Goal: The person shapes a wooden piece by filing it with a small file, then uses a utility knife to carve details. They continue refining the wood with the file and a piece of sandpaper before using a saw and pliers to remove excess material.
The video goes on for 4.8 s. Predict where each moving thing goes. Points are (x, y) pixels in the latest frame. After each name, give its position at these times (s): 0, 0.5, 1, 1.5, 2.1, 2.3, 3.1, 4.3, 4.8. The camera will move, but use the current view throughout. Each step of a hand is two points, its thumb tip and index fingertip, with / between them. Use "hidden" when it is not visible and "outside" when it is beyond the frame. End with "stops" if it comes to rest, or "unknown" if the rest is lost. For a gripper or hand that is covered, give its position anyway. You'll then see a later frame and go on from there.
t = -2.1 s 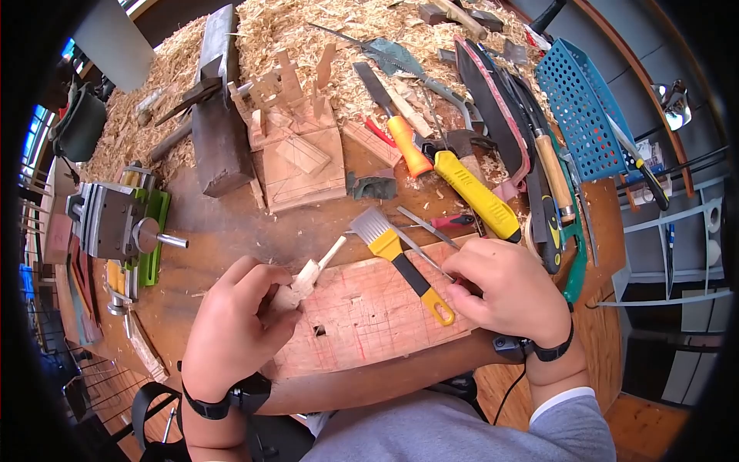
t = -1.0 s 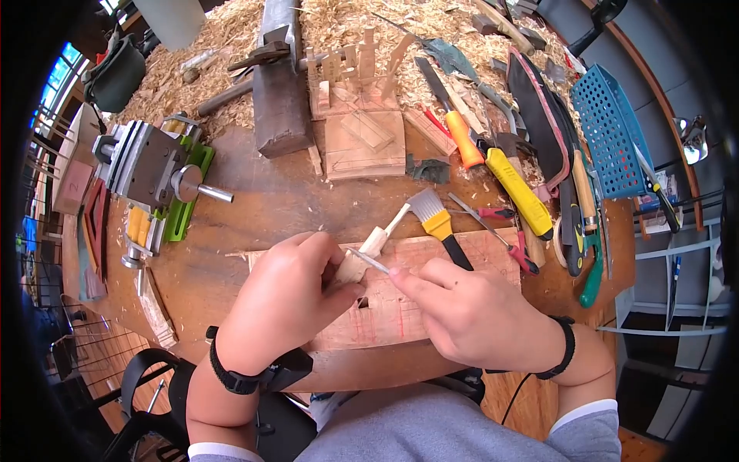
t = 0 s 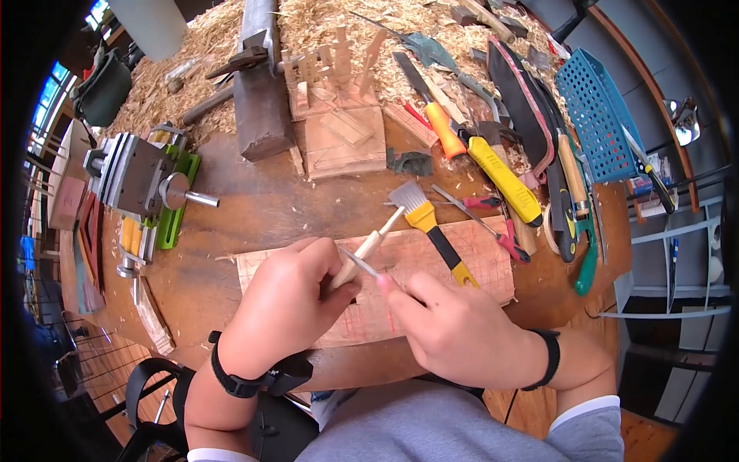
small carved wooden piece: (357, 258) (360, 262) (370, 265) (368, 269) (373, 267) (370, 268) (356, 255) (345, 261) (333, 255)
small metal file with pink handle: (369, 270) (373, 242) (381, 278) (404, 271) (395, 290) (393, 257) (424, 205) (411, 281) (354, 280)
left hand: (353, 290)/(326, 279) (353, 289)/(327, 285) (353, 293)/(344, 290) (358, 295)/(343, 290) (358, 298)/(344, 289) (358, 294)/(343, 287) (343, 288)/(331, 274) (327, 291)/(361, 256) (328, 286)/(349, 250)
right hand: (415, 320)/(389, 280) (418, 298)/(396, 252) (418, 325)/(400, 287) (440, 319)/(425, 286) (439, 337)/(418, 303) (425, 301)/(406, 262) (448, 250)/(437, 205) (432, 307)/(444, 231) (424, 313)/(384, 291)

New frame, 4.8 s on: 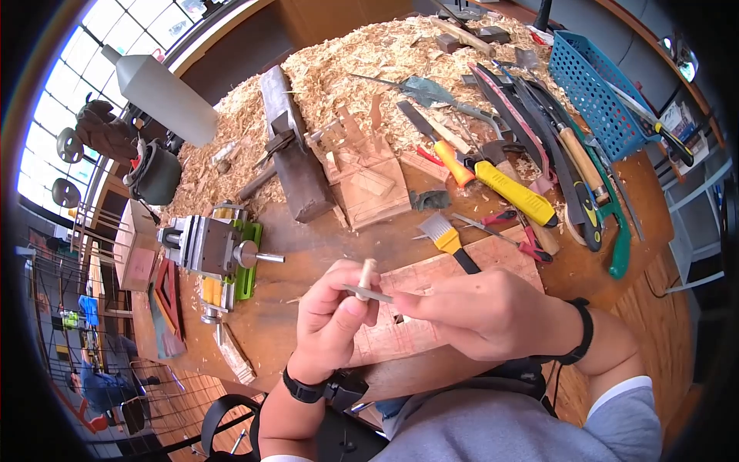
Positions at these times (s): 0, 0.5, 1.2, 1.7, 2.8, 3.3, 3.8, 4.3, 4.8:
small carved wooden piece: (365, 283) (370, 278) (385, 284) (392, 284) (391, 290) (403, 299) (381, 294) (386, 291) (401, 291)
small metal file with pink handle: (379, 297) (372, 290) (391, 289) (396, 292) (398, 296) (395, 305) (406, 291) (394, 287) (400, 291)
left hand: (363, 303)/(377, 278) (366, 300)/(384, 276) (378, 305)/(380, 277) (392, 308)/(393, 281) (395, 316)/(396, 288) (405, 325)/(406, 298) (368, 298)/(392, 275) (370, 297)/(396, 281) (391, 306)/(407, 281)
right hand: (438, 317)/(396, 301) (431, 317)/(392, 298) (448, 306)/(405, 290) (454, 307)/(411, 294) (458, 311)/(421, 302) (456, 313)/(420, 311) (456, 308)/(421, 298) (447, 308)/(410, 292) (447, 308)/(412, 296)

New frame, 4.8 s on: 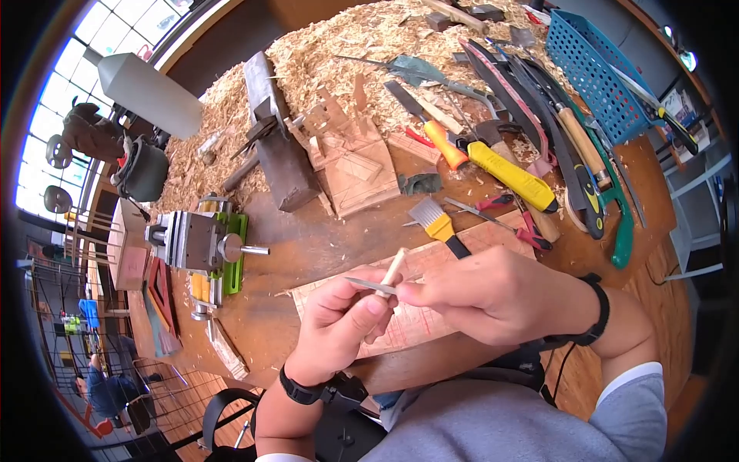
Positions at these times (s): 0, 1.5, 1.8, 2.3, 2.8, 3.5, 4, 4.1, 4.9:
small metal file with pink handle: (382, 288) (392, 284) (388, 279) (383, 283) (367, 288) (387, 290) stops
left hand: (375, 302)/(393, 274) (375, 295)/(402, 271) (372, 292)/(400, 268) (364, 294)/(394, 267) (380, 292)/(411, 274) (386, 306)/(394, 279) (394, 305)/(401, 277) (392, 306)/(399, 278) (377, 302)/(398, 268)
right hand: (436, 305)/(395, 294) (447, 308)/(412, 289) (445, 303)/(411, 288) (439, 305)/(400, 291) (435, 302)/(392, 287) (452, 298)/(414, 292) (452, 298)/(414, 292) (447, 292)/(406, 289) (443, 297)/(406, 290)

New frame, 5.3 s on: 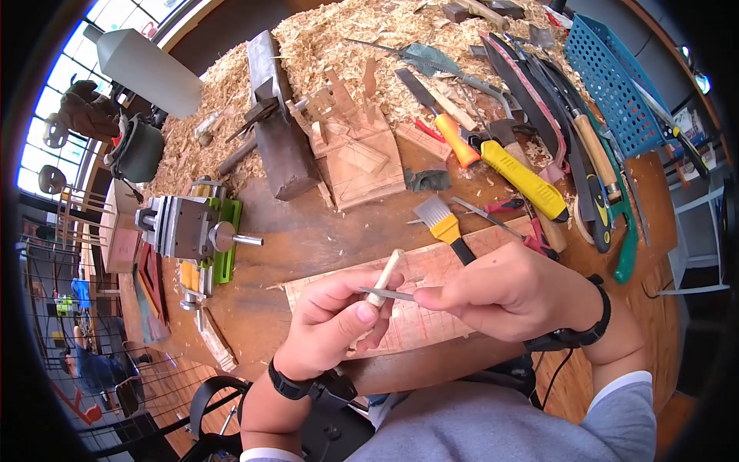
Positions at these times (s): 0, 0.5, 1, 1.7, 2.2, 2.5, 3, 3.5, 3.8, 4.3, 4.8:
small carved wooden piece: (376, 296) (379, 297) (359, 273) (361, 263) (368, 260) (364, 260) (360, 257) (374, 272) (360, 279) (342, 276) (357, 273)
small metal file with pink handle: (398, 296) (396, 298) (414, 268) (379, 257) (370, 236) (367, 235) (378, 228) (376, 277) (373, 277) (389, 272) (377, 250)
left hand: (368, 309)/(394, 272) (374, 313)/(396, 276) (366, 293)/(368, 257) (377, 273)/(350, 272) (375, 264)/(355, 267) (374, 264)/(351, 267) (378, 272)/(349, 262) (361, 286)/(378, 260) (348, 289)/(369, 261) (319, 277)/(355, 251) (332, 258)/(375, 246)
right hand: (450, 309)/(419, 303) (452, 310)/(422, 304) (472, 284)/(429, 266) (439, 303)/(396, 265) (420, 302)/(397, 258) (414, 310)/(392, 258) (416, 268)/(398, 235) (439, 286)/(403, 274) (434, 289)/(397, 283) (451, 291)/(414, 279) (441, 289)/(406, 259)

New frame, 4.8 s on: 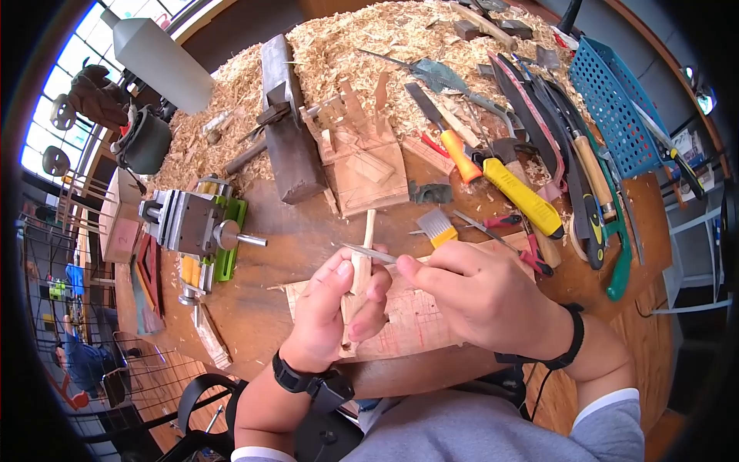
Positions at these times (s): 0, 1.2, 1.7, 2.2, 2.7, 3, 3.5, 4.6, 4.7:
small carved wooden piece: (360, 277) (371, 282) (375, 289) (375, 287) (377, 286) (379, 289) (375, 291) (376, 291) (378, 299)
small metal file with pink handle: (381, 256) (385, 263) (382, 260) (415, 242) (378, 252) (380, 251) (382, 259) (386, 239) (386, 273)
left hand: (338, 261)/(379, 252) (354, 262)/(389, 252) (355, 266)/(391, 261) (360, 261)/(392, 255) (364, 262)/(393, 255) (362, 261)/(391, 250) (357, 261)/(389, 254) (362, 264)/(392, 262) (365, 265)/(395, 261)
right hand: (440, 296)/(409, 266) (442, 287)/(409, 265) (436, 288)/(401, 271) (452, 271)/(428, 254) (421, 284)/(393, 264) (421, 284)/(395, 261) (422, 287)/(398, 267) (432, 284)/(402, 258) (433, 302)/(402, 279)

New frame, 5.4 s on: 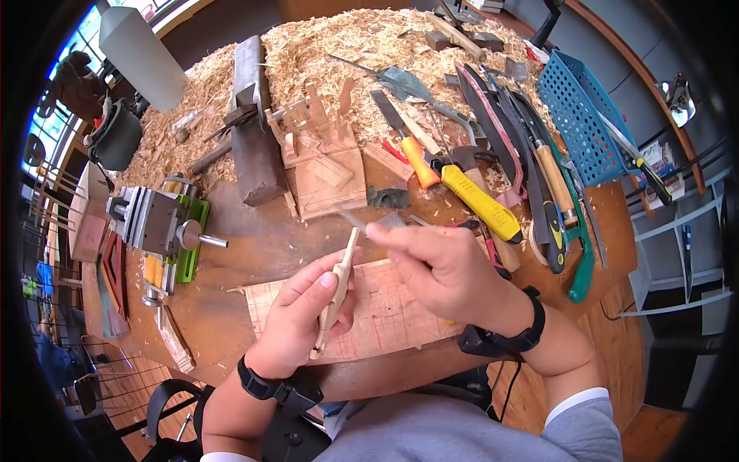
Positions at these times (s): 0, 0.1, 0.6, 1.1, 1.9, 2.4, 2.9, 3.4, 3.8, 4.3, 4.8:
small carved wooden piece: (337, 292) (335, 293) (331, 295) (334, 296) (340, 306) (336, 302) (337, 301) (339, 302) (338, 304) (335, 311) (328, 313)
small metal file with pink handle: (357, 223) (342, 248) (342, 251) (340, 261) (355, 243) (347, 247) (342, 250) (342, 257) (351, 250) (358, 236) (379, 225)
left hand: (327, 271)/(354, 252) (326, 270)/(353, 251) (323, 267)/(355, 257) (321, 265)/(352, 254) (350, 287)/(367, 264) (347, 280)/(367, 256) (350, 283)/(362, 251) (355, 291)/(364, 256) (358, 294)/(365, 261) (346, 296)/(354, 247) (336, 291)/(353, 244)
right hand: (393, 254)/(371, 229) (391, 278)/(362, 254) (388, 282)/(354, 257) (389, 289)/(352, 264) (403, 278)/(374, 246) (397, 282)/(359, 253) (391, 286)/(353, 254) (386, 293)/(355, 263) (403, 289)/(360, 263) (404, 276)/(371, 239) (414, 271)/(389, 228)

